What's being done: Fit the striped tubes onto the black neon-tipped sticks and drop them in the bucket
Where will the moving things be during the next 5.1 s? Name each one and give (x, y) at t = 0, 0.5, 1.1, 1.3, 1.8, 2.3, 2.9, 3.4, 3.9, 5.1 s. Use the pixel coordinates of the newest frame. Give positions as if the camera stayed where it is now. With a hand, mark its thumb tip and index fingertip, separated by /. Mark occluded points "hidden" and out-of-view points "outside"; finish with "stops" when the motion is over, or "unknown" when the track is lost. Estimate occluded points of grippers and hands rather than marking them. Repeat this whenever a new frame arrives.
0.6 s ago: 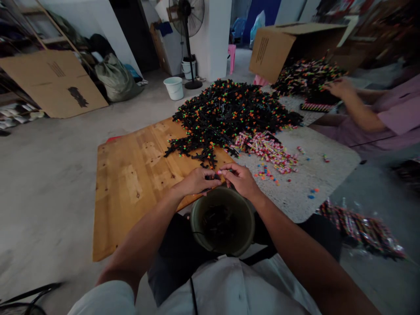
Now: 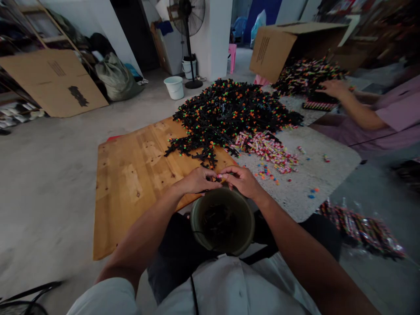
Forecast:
pink striped tube: hidden hidden hidden hidden (250, 146) (222, 166) (225, 173) hidden hidden hidden
left hand: (222, 185)/(217, 187) (224, 188)/(222, 190) (214, 176)/(213, 179) (207, 164)/(202, 168) (203, 176)/(200, 174) (214, 172)/(214, 173) (220, 181)/(221, 184) (214, 170)/(213, 173) (208, 168)/(205, 168) (218, 168)/(218, 165)
right hand: (222, 175)/(219, 176) (224, 182)/(224, 185) (234, 188)/(238, 192) (237, 172)/(241, 177) (250, 147)/(250, 146) (220, 167)/(216, 166) (223, 174)/(222, 176) (229, 193)/(226, 194) (255, 147)/(257, 147) (231, 162)/(233, 162)

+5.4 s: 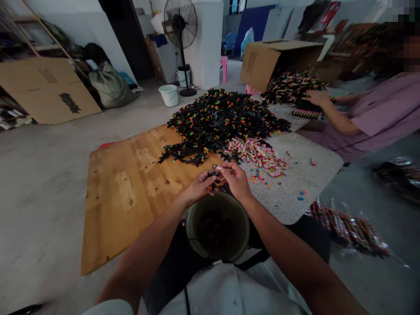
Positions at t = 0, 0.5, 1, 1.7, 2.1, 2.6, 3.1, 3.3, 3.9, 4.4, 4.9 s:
black neon-tipped stick: (211, 172) (210, 173) (210, 174) (211, 177) (213, 182) hidden hidden hidden hidden hidden hidden
pink striped tube: (221, 169) (222, 170) (227, 172) (225, 174) (223, 178) hidden hidden hidden hidden hidden hidden
black neon-tipped stick: hidden hidden hidden hidden hidden hidden (193, 163) (197, 170) (206, 168) stops
pink striped tube: hidden hidden hidden hidden hidden hidden hidden (246, 158) (216, 178) stops
left hand: (217, 179)/(217, 176) (212, 181)/(214, 175) (216, 176)/(217, 174) (217, 180)/(219, 176) (217, 186)/(222, 185) (195, 161)/(195, 155) (201, 165)/(196, 165) (203, 167)/(199, 166) (206, 160)/(200, 165) stops
right hand: (220, 167)/(221, 166) (220, 170)/(222, 170) (225, 171)/(226, 171) (225, 172)/(225, 174) (224, 173)/(225, 177) (254, 162)/(252, 162) (245, 157)/(248, 157) (244, 158)/(246, 159) (216, 177)/(218, 178) stops

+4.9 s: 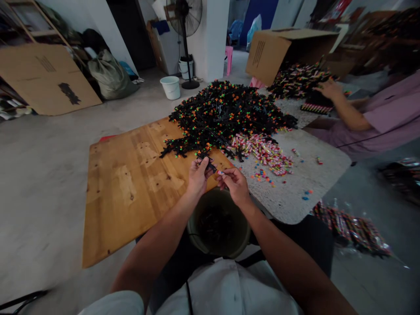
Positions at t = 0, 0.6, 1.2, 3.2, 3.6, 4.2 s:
black neon-tipped stick: hidden hidden hidden (235, 154) (218, 162) (222, 168)
left hand: (208, 157)/(203, 163) (207, 157)/(201, 164) (206, 158)/(202, 164) (232, 158)/(235, 153) (220, 165)/(219, 158) (229, 170)/(225, 162)
right hand: (220, 174)/(223, 174) (220, 176)/(222, 176) (218, 177)/(220, 177) (246, 154)/(246, 153) (239, 158)/(240, 158) (236, 164)/(236, 164)

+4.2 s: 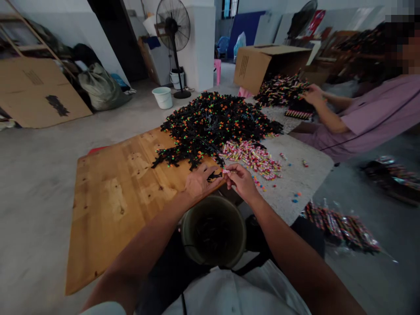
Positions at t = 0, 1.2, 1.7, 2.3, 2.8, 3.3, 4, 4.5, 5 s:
black neon-tipped stick: hidden (219, 160) (223, 159) (231, 158) (228, 168) (232, 173) hidden hidden hidden
pink striped tube: hidden hidden hidden (248, 164) (241, 168) (243, 172) hidden hidden hidden
left hand: (220, 178)/(217, 170) (214, 172)/(213, 175) (226, 164)/(221, 160) (230, 163)/(233, 160) (232, 174)/(237, 167) (239, 177)/(241, 176) (216, 181)/(216, 184) (199, 166)/(197, 162) (208, 166)/(203, 163)
right hand: (226, 172)/(226, 171) (243, 169)/(240, 173) (233, 161)/(233, 161) (245, 165)/(245, 165) (242, 169)/(240, 168) (244, 172)/(242, 175) (227, 202)/(226, 204) (237, 176)/(236, 176) (229, 175)/(231, 176)

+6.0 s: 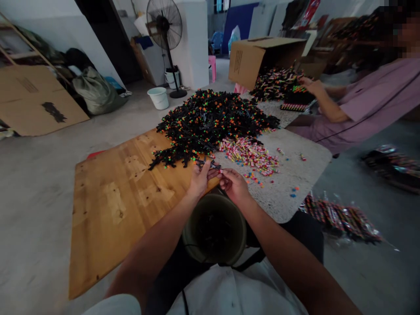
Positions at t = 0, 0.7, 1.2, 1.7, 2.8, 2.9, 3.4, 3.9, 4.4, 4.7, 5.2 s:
black neon-tipped stick: (209, 165) (207, 168) (208, 169) (205, 169) (211, 186) (210, 195) hidden hidden hidden hidden hidden
pink striped tube: (222, 173) (223, 175) (224, 175) (229, 172) (228, 189) (229, 193) hidden hidden hidden hidden hidden
black neon-tipped stick: hidden hidden hidden hidden hidden hidden (186, 162) (186, 165) (194, 165) stops
pink striped tube: hidden hidden hidden hidden hidden hidden (230, 158) (225, 158) (206, 173) stops
left hand: (210, 160)/(210, 163) (207, 161)/(206, 165) (208, 162)/(208, 166) (206, 163)/(204, 166) (204, 171)/(201, 175) (197, 168)/(194, 171) (189, 165)/(186, 166) (191, 165)/(188, 164) (197, 162)/(195, 162) stops
right hand: (223, 171)/(223, 173) (218, 176)/(221, 174) (220, 176)/(221, 173) (224, 171)/(224, 170) (224, 189)/(225, 188) (223, 196)/(224, 195) (231, 161)/(231, 162) (224, 162)/(226, 161) (207, 176)/(206, 174) (208, 176)/(207, 173) (210, 177)/(206, 172)

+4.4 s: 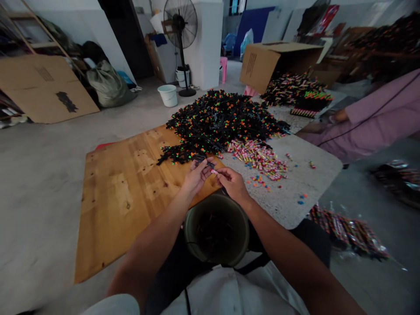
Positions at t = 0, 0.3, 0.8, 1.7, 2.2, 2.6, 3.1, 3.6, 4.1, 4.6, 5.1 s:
black neon-tipped stick: (205, 163) (205, 162) (205, 165) (205, 174) hidden hidden hidden hidden hidden hidden hidden
pink striped tube: (216, 172) (217, 172) (218, 173) (221, 180) hidden hidden hidden hidden hidden hidden hidden
black neon-tipped stick: hidden hidden hidden hidden hidden (198, 154) (196, 162) (201, 162) (202, 163) (209, 164) (205, 162)
left hand: (208, 160)/(205, 160) (207, 160)/(205, 161) (208, 159)/(205, 161) (198, 165)/(203, 169) (200, 154)/(196, 154) (204, 156)/(198, 153) (202, 162)/(200, 166) (210, 166)/(207, 170) (212, 166)/(209, 170) (217, 166)/(213, 172) (213, 164)/(210, 168)
right hand: (216, 174)/(215, 173) (218, 175)/(217, 172) (220, 177)/(216, 171) (223, 183)/(219, 180) (240, 158)/(239, 157) (238, 161)/(238, 159) (219, 171)/(220, 171) (213, 173)/(217, 174) (218, 174)/(217, 176) (214, 178)/(215, 180) (222, 170)/(222, 172)

